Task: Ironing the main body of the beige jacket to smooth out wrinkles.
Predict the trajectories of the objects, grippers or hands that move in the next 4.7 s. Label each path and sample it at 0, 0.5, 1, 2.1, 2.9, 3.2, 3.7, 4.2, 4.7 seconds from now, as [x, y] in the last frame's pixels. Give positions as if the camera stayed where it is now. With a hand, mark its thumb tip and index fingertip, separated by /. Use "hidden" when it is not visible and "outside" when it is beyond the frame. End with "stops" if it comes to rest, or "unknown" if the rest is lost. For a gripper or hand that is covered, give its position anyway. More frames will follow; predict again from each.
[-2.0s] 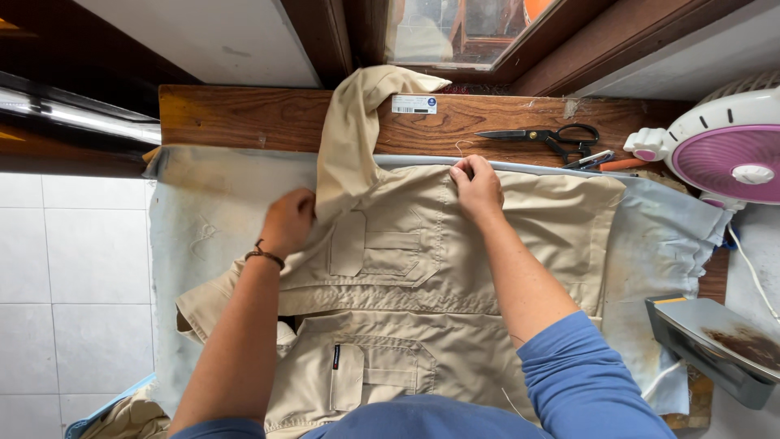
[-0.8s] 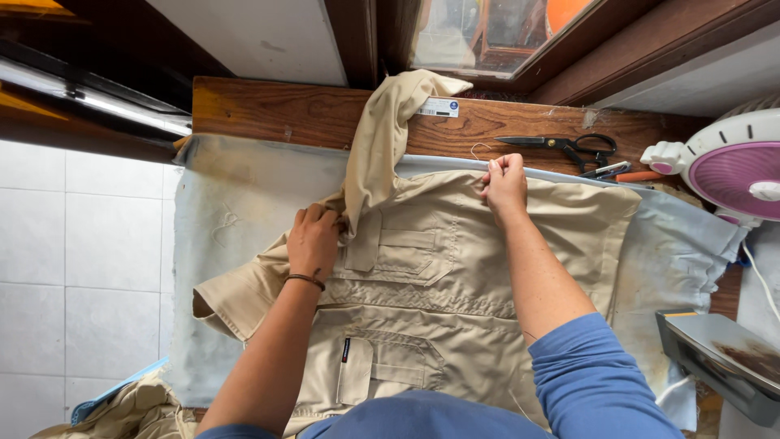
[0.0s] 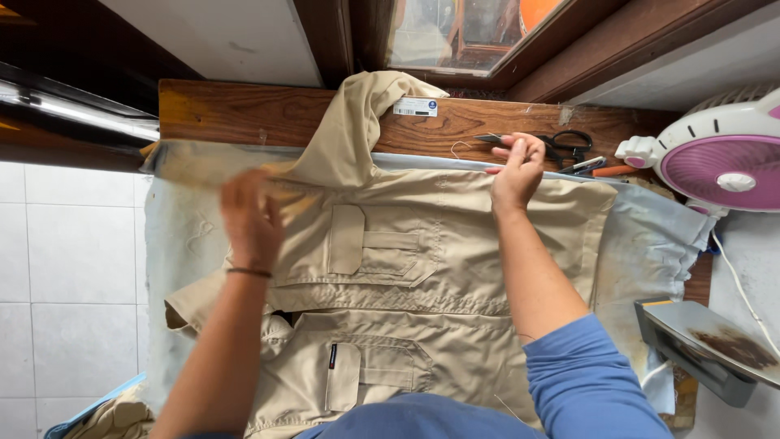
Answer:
beige jacket: [417, 302] [410, 305] [407, 302] [388, 316] [388, 303] [390, 300] [394, 300] [395, 293] [400, 295]
red and green thread snips: [497, 169] [484, 200] [471, 231] [475, 239] [491, 320] [559, 334] [561, 338] [580, 319] [598, 299]
left hand: [266, 203]/[267, 181] [326, 245]/[299, 205] [318, 250]/[309, 224] [172, 311]/[161, 285] [200, 326]/[190, 325] [202, 323]/[193, 324] [284, 368]/[270, 334] [273, 322]/[246, 326] [260, 309]/[227, 323]
right hand: [515, 146]/[509, 144] [451, 183]/[443, 178] [474, 208]/[466, 199] [466, 223]/[462, 218] [484, 328]/[487, 321] [539, 341]/[557, 333] [538, 339]/[559, 333] [544, 330]/[563, 327] [577, 303]/[590, 309]

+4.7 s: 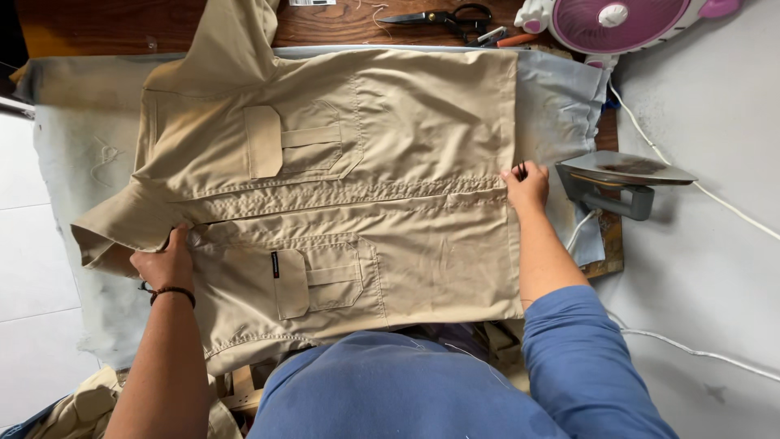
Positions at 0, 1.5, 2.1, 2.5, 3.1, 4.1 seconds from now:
red and green thread snips: [522, 171] [532, 95] stops
left hand: [184, 229]/[152, 253] [287, 69]/[293, 57] [313, 115]/[309, 94] [329, 148]/[310, 114] [278, 269]/[262, 237] [268, 295]/[250, 264]
right hand: [503, 177]/[515, 180] [468, 83]/[475, 65] [410, 99]/[420, 68] [452, 129]/[469, 96] [434, 241]/[436, 210] [609, 219]/[639, 221]

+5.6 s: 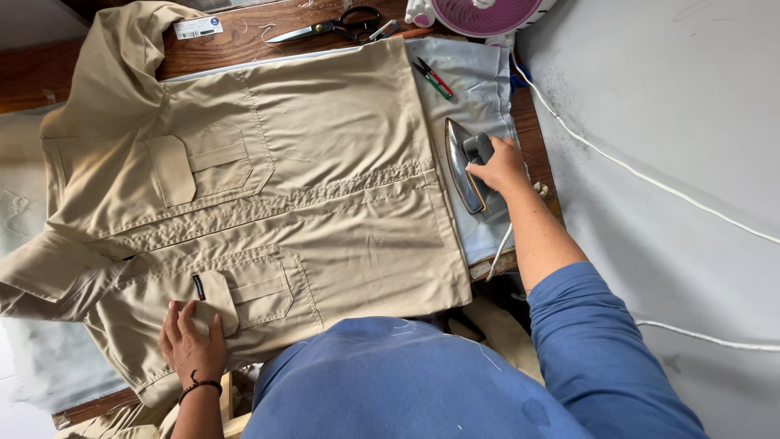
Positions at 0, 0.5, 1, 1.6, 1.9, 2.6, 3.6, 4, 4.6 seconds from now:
gray clothes iron: [469, 163] [468, 164] [477, 159] [497, 185] [488, 180] [495, 173] stops
left hand: [217, 324]/[194, 310] [217, 324]/[194, 310] [232, 323]/[192, 310] [232, 326]/[192, 311] [232, 327]/[192, 311] [148, 369]/[109, 380] [142, 374]/[136, 384] [140, 373]/[131, 384] [105, 317]/[80, 301]
right hand: [467, 172]/[489, 153] [464, 165]/[490, 157] [474, 159]/[501, 149] [495, 179]/[524, 179] [483, 171]/[508, 172] [384, 243]/[381, 222] [439, 166]/[447, 173] [436, 160]/[443, 167] [433, 186]/[443, 182]

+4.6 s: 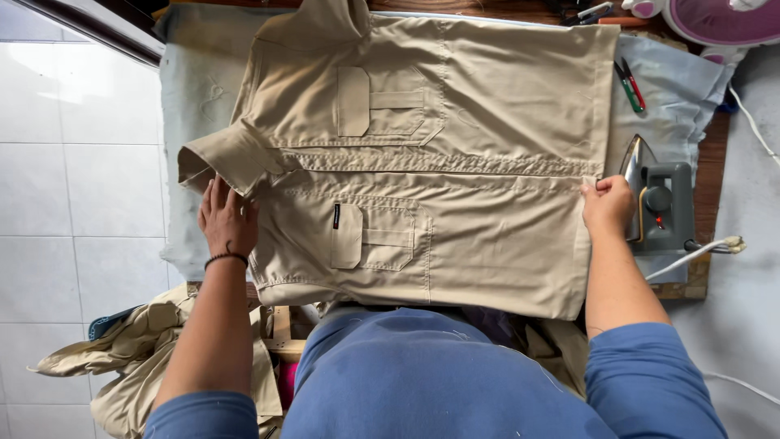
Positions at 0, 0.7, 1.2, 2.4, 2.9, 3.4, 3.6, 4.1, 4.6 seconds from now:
gray clothes iron: [656, 199] [656, 199] [656, 199] [636, 194] [469, 245] [443, 200] [489, 205] [536, 200] [565, 202]
left hand: [255, 213]/[241, 191] [336, 247]/[327, 214] [364, 248]/[363, 241] [271, 289]/[262, 291] [266, 283]/[262, 288] stops
right hand: [584, 190]/[598, 189] [432, 276]/[434, 243] [502, 295]/[524, 273] [648, 213]/[675, 193] [455, 252]/[485, 249] [433, 205]/[461, 203] [477, 201]/[508, 200] [535, 187]/[564, 186] [565, 188]/[595, 192]

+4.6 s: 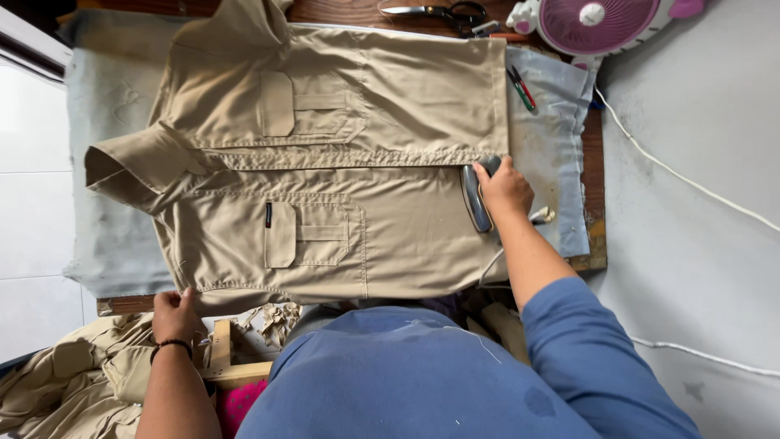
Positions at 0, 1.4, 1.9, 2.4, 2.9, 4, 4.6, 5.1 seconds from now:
beige jacket: [335, 165] [327, 160] [313, 162] [297, 175] [300, 180] [298, 182] [297, 176] [297, 175]
gray clothes iron: [483, 191] [293, 205] [243, 202] [214, 236] [206, 246] [222, 255] stops
left hand: [198, 290]/[186, 301] [198, 292]/[194, 298] [196, 296]/[194, 303] [190, 299]/[190, 306] [191, 299]/[191, 306] [187, 309]/[189, 310] [179, 269]/[177, 271] [134, 325]/[155, 329]
right hand: [477, 174]/[503, 177] [280, 207]/[304, 192] [228, 212]/[251, 190] [204, 247]/[221, 223] [196, 256]/[209, 232] [209, 263]/[232, 241] stops

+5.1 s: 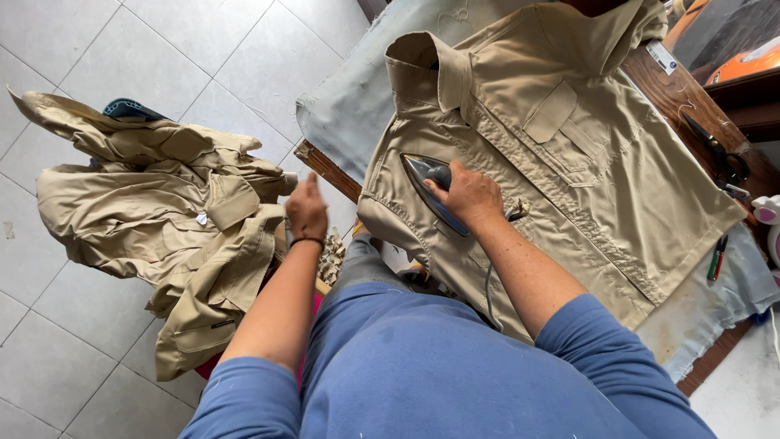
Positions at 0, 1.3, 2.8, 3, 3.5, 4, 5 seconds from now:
beige jacket: [530, 177] [530, 177] [541, 178] [539, 176] [544, 176] [544, 178] [540, 190]
gray clothes iron: [435, 189] [445, 200] [478, 217] [491, 181] [482, 168] [485, 153] [525, 199]
left hand: [320, 181]/[324, 195] [316, 285]/[309, 267] [365, 204]/[358, 209] [362, 203]/[358, 210] [390, 147]/[396, 148] [413, 83]/[414, 78] [460, 173]/[474, 145]
right hand: [430, 189]/[457, 189] [440, 198]/[465, 196] [475, 218]/[500, 217] [486, 178]/[510, 177] [476, 162]/[502, 162] [476, 159]/[502, 159] [516, 199]/[538, 205]

